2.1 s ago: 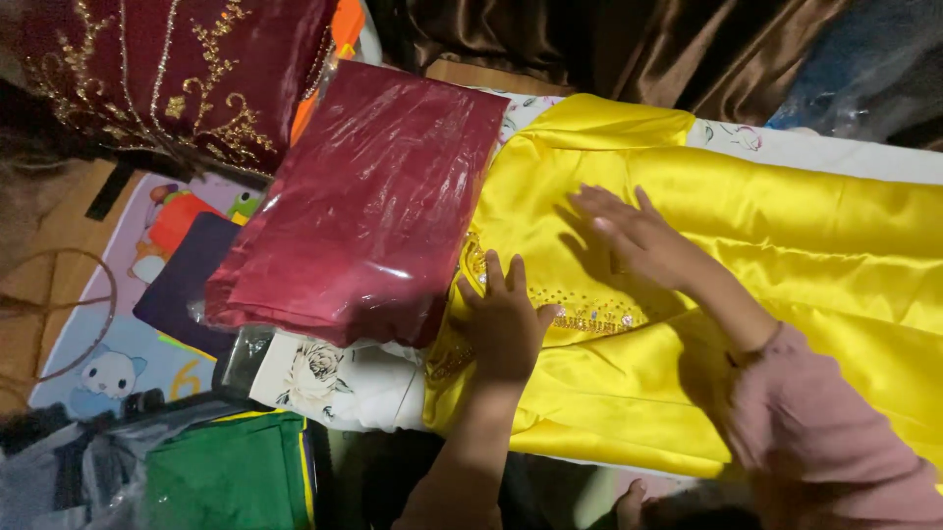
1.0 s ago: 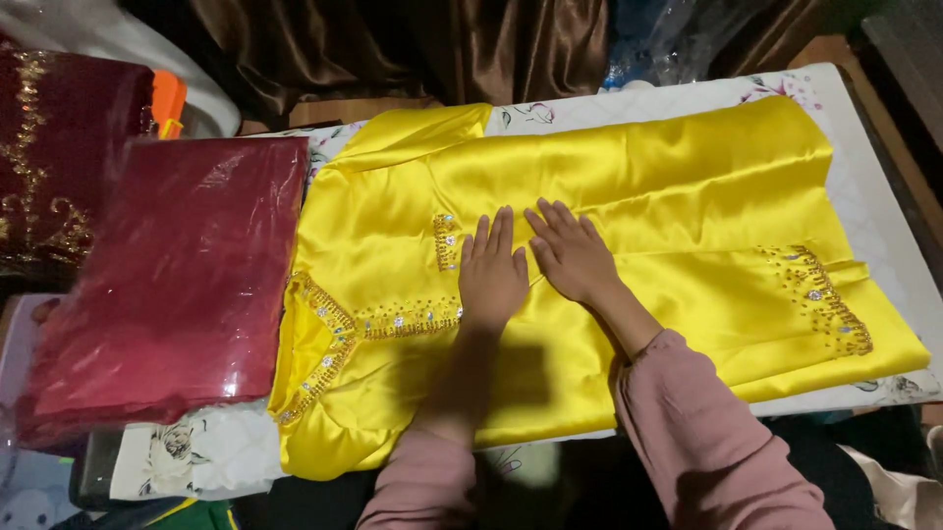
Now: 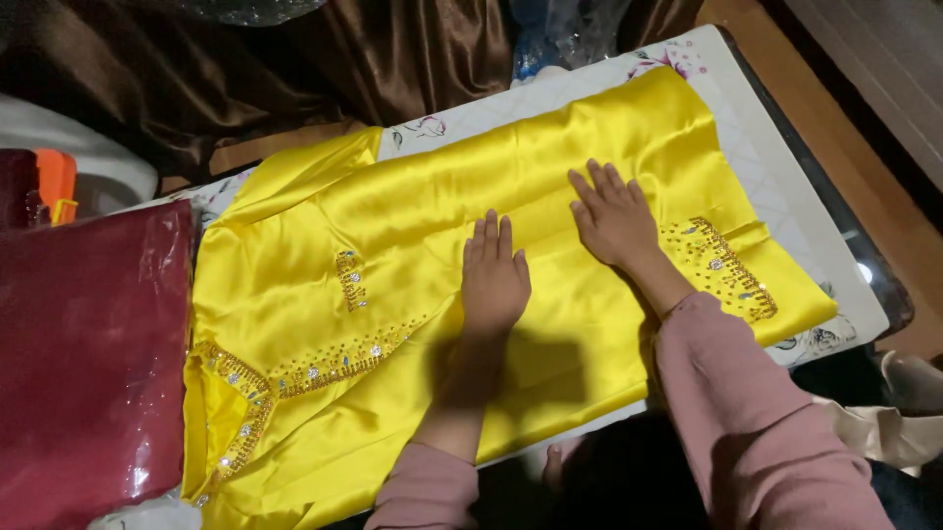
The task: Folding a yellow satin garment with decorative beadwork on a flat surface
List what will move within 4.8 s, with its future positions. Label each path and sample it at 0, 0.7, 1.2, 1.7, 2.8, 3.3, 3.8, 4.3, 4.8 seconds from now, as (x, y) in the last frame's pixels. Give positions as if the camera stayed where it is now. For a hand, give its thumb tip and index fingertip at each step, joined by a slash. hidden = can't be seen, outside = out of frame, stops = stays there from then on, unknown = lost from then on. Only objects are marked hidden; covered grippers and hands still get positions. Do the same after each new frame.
yellow satin garment with beadwork: (486, 302) (486, 302) (486, 302) (486, 302) (486, 302) (498, 285) (489, 286) (494, 271) (504, 284)
left hand: (521, 256)/(506, 219) (524, 242)/(509, 222) (605, 236)/(601, 208) (550, 194)/(549, 164) (561, 197)/(533, 158) (495, 185)/(489, 165) (400, 166)/(389, 155) (382, 170)/(382, 152) (426, 228)/(422, 233)
right hand: (574, 205)/(573, 175) (661, 157)/(701, 148) (642, 177)/(682, 159) (550, 169)/(545, 144) (644, 121)/(669, 89) (484, 153)/(475, 142) (480, 159)/(467, 141) (495, 143)/(496, 131) (582, 188)/(578, 181)

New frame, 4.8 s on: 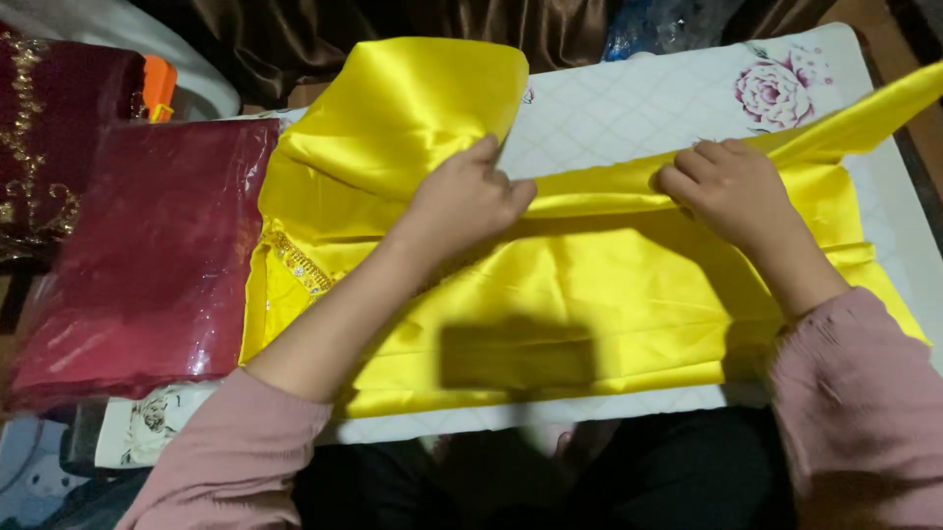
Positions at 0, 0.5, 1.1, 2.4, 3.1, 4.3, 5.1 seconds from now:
yellow satin garment with beadwork: (560, 265) (575, 306) (580, 308) (550, 300) (554, 302) (569, 351) (527, 359)
left hand: (502, 189)/(497, 193) (534, 349)/(528, 342) (625, 302)/(633, 276) (719, 313)/(706, 264) (688, 281)/(691, 243) (455, 394)/(471, 376) (373, 363)/(360, 337)
right hand: (671, 185)/(670, 177) (735, 339)/(730, 320) (716, 279)/(710, 271) (696, 268)/(689, 235) (704, 251)/(693, 224) (488, 304)/(493, 278) (454, 314)/(467, 329)

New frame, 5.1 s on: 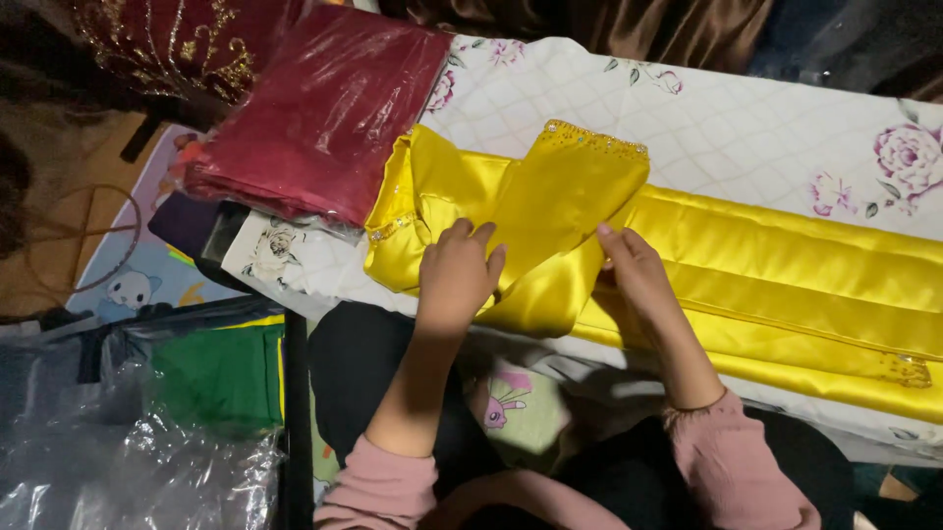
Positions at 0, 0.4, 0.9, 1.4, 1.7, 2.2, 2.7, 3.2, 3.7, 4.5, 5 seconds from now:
yellow satin garment with beadwork: (656, 280) (649, 269) (623, 260) (641, 268) (636, 262) (646, 266) (641, 260) (642, 274) (651, 264) (665, 274) (673, 267)
left hand: (502, 250)/(492, 229) (450, 201)/(462, 187) (450, 177)/(443, 179) (434, 157)/(417, 165) (417, 166)/(408, 175) (441, 148)/(436, 154) (493, 171)/(499, 141) (517, 219)/(514, 189) (608, 235)/(611, 207) (641, 297)/(651, 266) (645, 290)/(652, 278)
right hand: (594, 227)/(591, 252) (538, 282)/(529, 268) (545, 331)/(512, 294) (577, 179)/(590, 181) (582, 177)/(595, 178) (572, 171)/(580, 176) (527, 182)/(526, 154) (586, 207)/(596, 183) (615, 217)/(615, 177) (732, 317)/(734, 291) (746, 320)/(744, 318)

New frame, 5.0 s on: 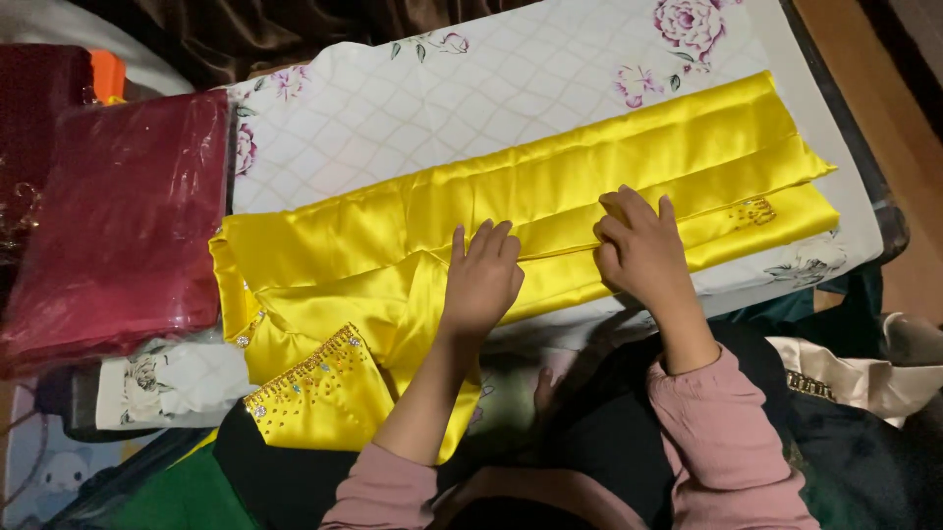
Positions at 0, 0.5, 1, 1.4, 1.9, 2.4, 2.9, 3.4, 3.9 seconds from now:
yellow satin garment with beadwork: (523, 228) (523, 232) (512, 236) (502, 239) (516, 245) (515, 239) (522, 242) (525, 242) (529, 236)
left hand: (509, 262)/(511, 248) (524, 307)/(515, 279) (366, 382)/(335, 295) (327, 395)/(291, 337) (319, 358)/(294, 348) (394, 323)/(341, 275) (464, 346)/(426, 291) (453, 297)/(443, 304) (446, 248)/(438, 248)
right hand: (605, 245)/(604, 243) (550, 232)/(540, 202) (440, 337)/(411, 310) (392, 367)/(399, 348) (398, 360)/(402, 348) (740, 156)/(715, 135) (671, 194)/(646, 201) (616, 211)/(609, 198) (597, 227)/(575, 217)

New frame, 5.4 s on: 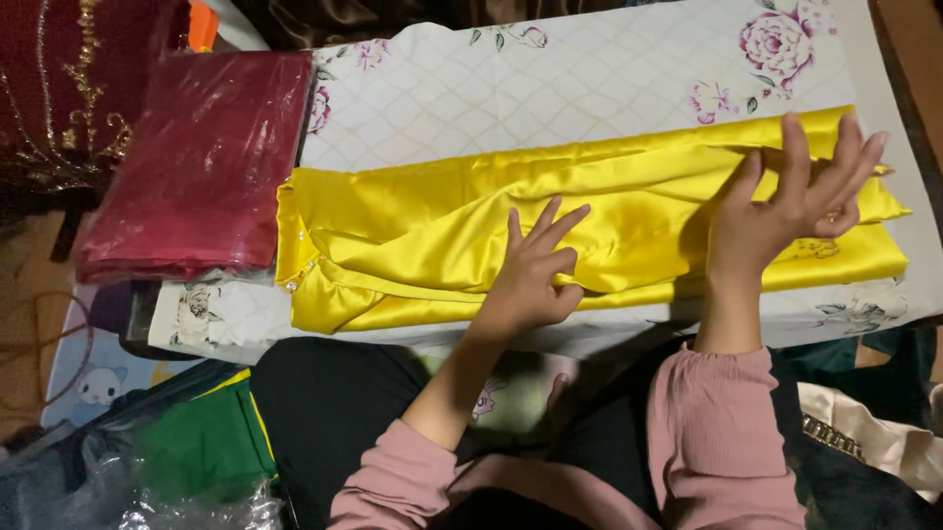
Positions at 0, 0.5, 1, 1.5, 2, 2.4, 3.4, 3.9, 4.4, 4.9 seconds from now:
yellow satin garment with beadwork: (589, 225) (576, 221) (582, 226) (572, 229) (576, 230) (561, 236) (561, 230) (560, 228) (568, 225) (568, 225)
left hand: (572, 287)/(561, 286) (558, 264)/(551, 221) (590, 287)/(581, 230) (584, 267)/(578, 214) (495, 244)/(466, 200) (430, 242)/(402, 217) (438, 213)/(424, 197) (429, 197)/(416, 191) (520, 257)/(512, 214) (533, 258)/(512, 198)
right hand: (758, 158)/(779, 114) (723, 208)/(767, 190) (747, 220)/(754, 235) (754, 239)/(847, 184) (642, 225)/(672, 193) (638, 231)/(676, 204) (537, 302)/(544, 222) (551, 306)/(567, 223) (517, 236)/(514, 204) (625, 206)/(645, 174)

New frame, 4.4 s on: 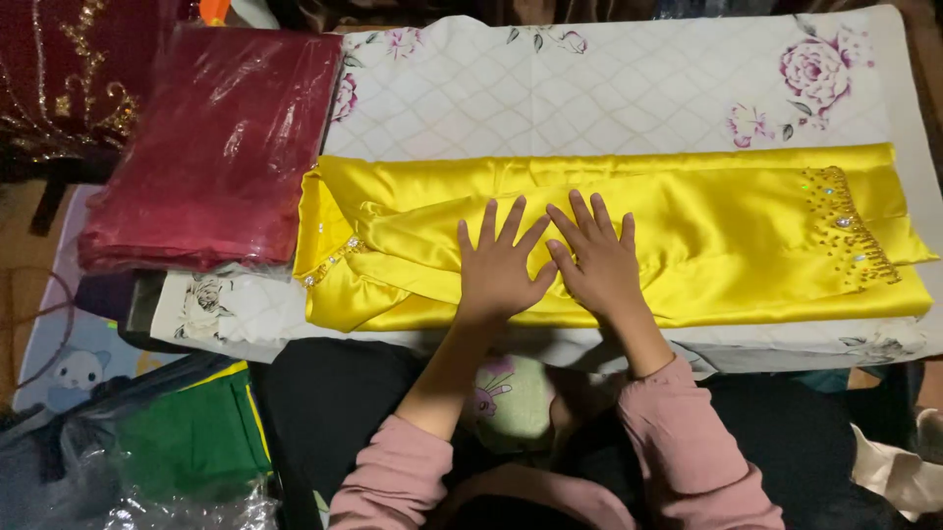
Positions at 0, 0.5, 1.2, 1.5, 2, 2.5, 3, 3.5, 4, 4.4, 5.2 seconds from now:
yellow satin garment with beadwork: (604, 238) (604, 238) (604, 238) (604, 238) (604, 238) (604, 238) (604, 238) (604, 238) (586, 238) (593, 242) (571, 234)
left hand: (552, 266)/(545, 221) (569, 269)/(548, 205) (654, 244)/(659, 199) (656, 244)/(661, 200) (648, 238)/(631, 196) (633, 247)/(640, 225) (523, 230)/(521, 198) (452, 223)/(426, 185) (390, 195)/(387, 199) (404, 190)/(392, 193) (402, 300)/(392, 292)
right hand: (551, 244)/(548, 210) (662, 221)/(683, 189) (689, 217)/(704, 184) (749, 194)/(798, 174) (664, 220)/(672, 187) (665, 223)/(672, 188) (614, 218)/(620, 176) (513, 250)/(513, 208) (511, 239)/(516, 202) (511, 238)/(521, 198) (490, 248)/(488, 207)

